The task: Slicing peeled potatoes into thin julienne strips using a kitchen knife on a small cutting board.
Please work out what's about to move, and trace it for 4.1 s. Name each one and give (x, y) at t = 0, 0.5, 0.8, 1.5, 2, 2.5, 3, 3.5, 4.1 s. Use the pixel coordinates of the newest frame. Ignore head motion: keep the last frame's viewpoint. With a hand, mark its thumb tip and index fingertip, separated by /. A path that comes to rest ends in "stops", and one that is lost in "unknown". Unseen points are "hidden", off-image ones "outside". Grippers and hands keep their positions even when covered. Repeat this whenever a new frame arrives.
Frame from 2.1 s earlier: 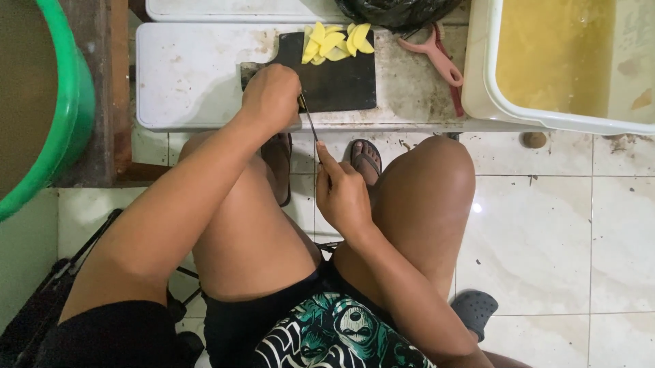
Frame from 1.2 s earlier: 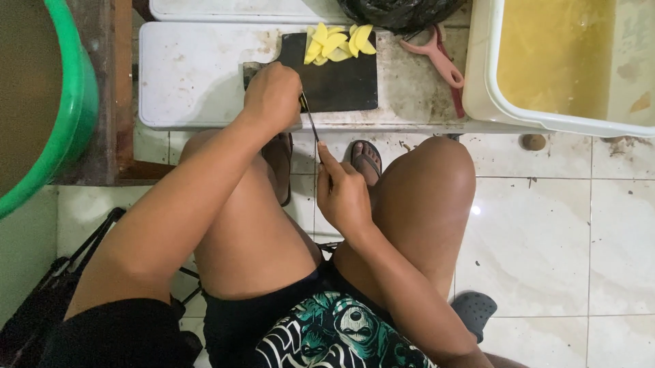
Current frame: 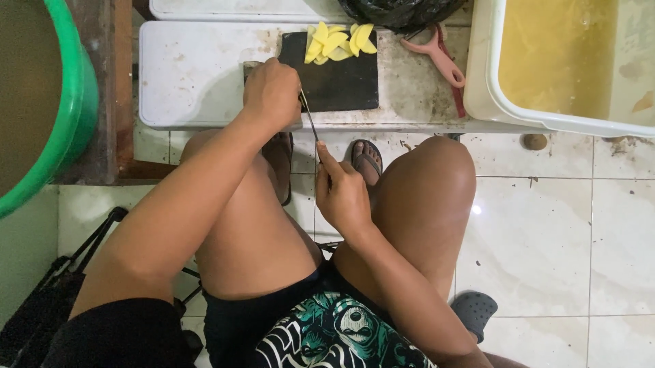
kitchen knife: (313, 129) (320, 128) (313, 128) (312, 126) (324, 126) (313, 127) (316, 129) (315, 129) (359, 123)
potato slice cut into a fan of strips: (302, 100) (300, 98) (300, 97) (301, 96) (300, 97) (301, 97) (304, 95) (302, 93) (347, 86)
left hand: (280, 99)/(285, 108) (286, 98)/(290, 103) (272, 95)/(282, 104) (280, 95)/(285, 103) (280, 91)/(286, 102) (279, 92)/(286, 96) (284, 93)/(287, 99) (262, 72)/(274, 74) (330, 111)/(336, 98)
right hand: (322, 169)/(320, 142) (330, 169)/(329, 144) (324, 171)/(321, 145) (322, 170)/(319, 144) (336, 169)/(332, 145) (326, 171)/(322, 145) (329, 173)/(325, 147) (331, 169)/(326, 146) (361, 163)/(355, 138)

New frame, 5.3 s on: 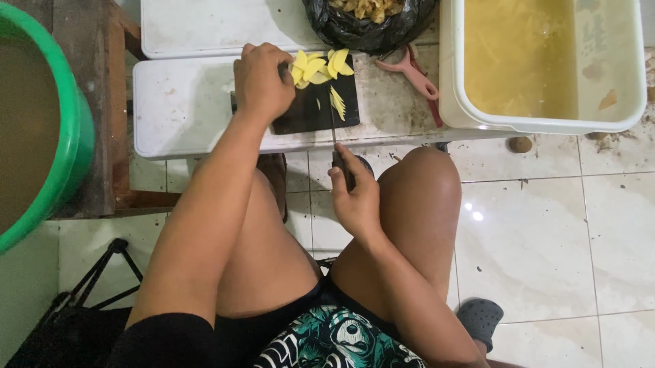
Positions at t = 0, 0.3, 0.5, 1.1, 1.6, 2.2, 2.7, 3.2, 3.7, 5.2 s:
kitchen knife: (334, 133) (334, 131) (336, 130) (324, 139) (312, 148) (309, 149) (311, 147) (302, 146) stops
small potato slice cut into strips: (297, 75) (300, 75) (303, 74) hidden hidden hidden hidden (292, 112) hidden (295, 112)
left hand: (284, 71)/(293, 63) (297, 71)/(300, 60) (292, 76)/(298, 75) (275, 78)/(286, 62) (285, 100)/(285, 103) (291, 105)/(294, 101) (286, 108)/(282, 108) (285, 115)/(284, 119) (287, 117)/(284, 110) (275, 115)/(275, 120)
right hand: (337, 169)/(338, 145) (336, 167)/(338, 142) (338, 166)/(341, 142) (329, 173)/(329, 149) (320, 182)/(318, 157) (321, 182)/(317, 158) (324, 186)/(320, 160) (311, 184)/(307, 158) stops

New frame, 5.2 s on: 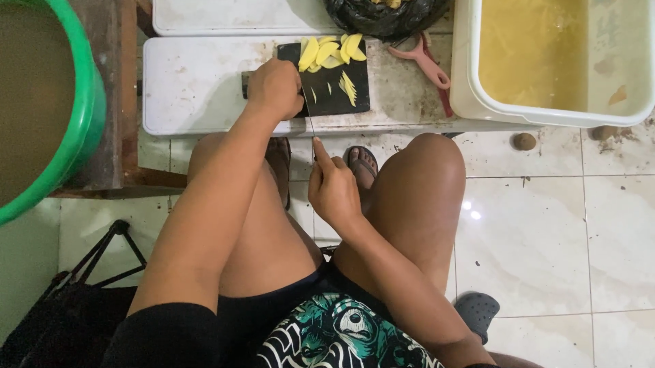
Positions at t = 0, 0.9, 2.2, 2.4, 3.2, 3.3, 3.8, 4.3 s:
kitchen knife: (312, 127) (310, 128) (317, 130) (311, 130) (320, 128) (311, 131) (341, 125) (342, 122)
small potato slice cut into strips: (306, 95) (309, 96) (313, 96) (313, 96) (313, 96) (313, 96) (331, 91) (333, 91)
left hand: (286, 98)/(286, 102) (286, 100)/(286, 99) (280, 95)/(289, 102) (284, 95)/(292, 95) (284, 94)/(292, 97) (285, 85)/(290, 90) (311, 66)/(296, 59) (306, 67)/(298, 60)
right hand: (319, 167)/(316, 139) (317, 169)/(316, 140) (326, 170)/(325, 144) (320, 170)/(320, 143) (330, 169)/(328, 143) (323, 172)/(320, 146) (346, 163)/(345, 135) (348, 161)/(347, 133)

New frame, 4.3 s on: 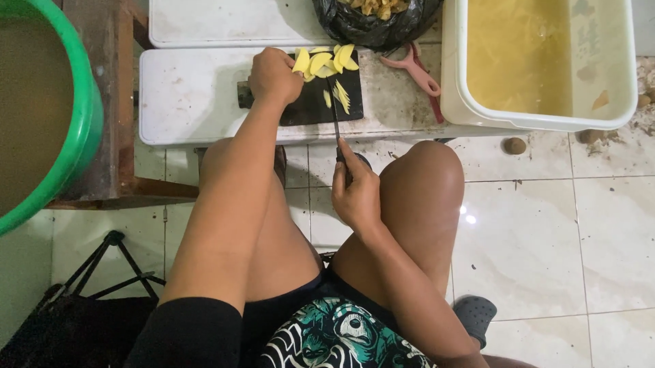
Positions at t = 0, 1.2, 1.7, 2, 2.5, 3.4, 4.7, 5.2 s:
kitchen knife: (337, 129) (333, 132) (322, 133) (322, 132) (315, 133) (307, 137) (305, 136) (313, 136)
long yellow potato slice: (302, 62) (285, 78) (293, 112) stops
left hand: (301, 76)/(293, 69) (283, 65)/(288, 62) (285, 112)/(286, 93) (287, 110)/(279, 96) (285, 117)/(285, 107) (282, 111)/(281, 119) stops
right hand: (343, 167)/(342, 139) (339, 166)/(338, 140) (331, 172)/(328, 150) (330, 169)/(327, 146) (324, 169)/(320, 143) (318, 174)/(313, 151) (314, 175)/(311, 147) (322, 174)/(319, 148)

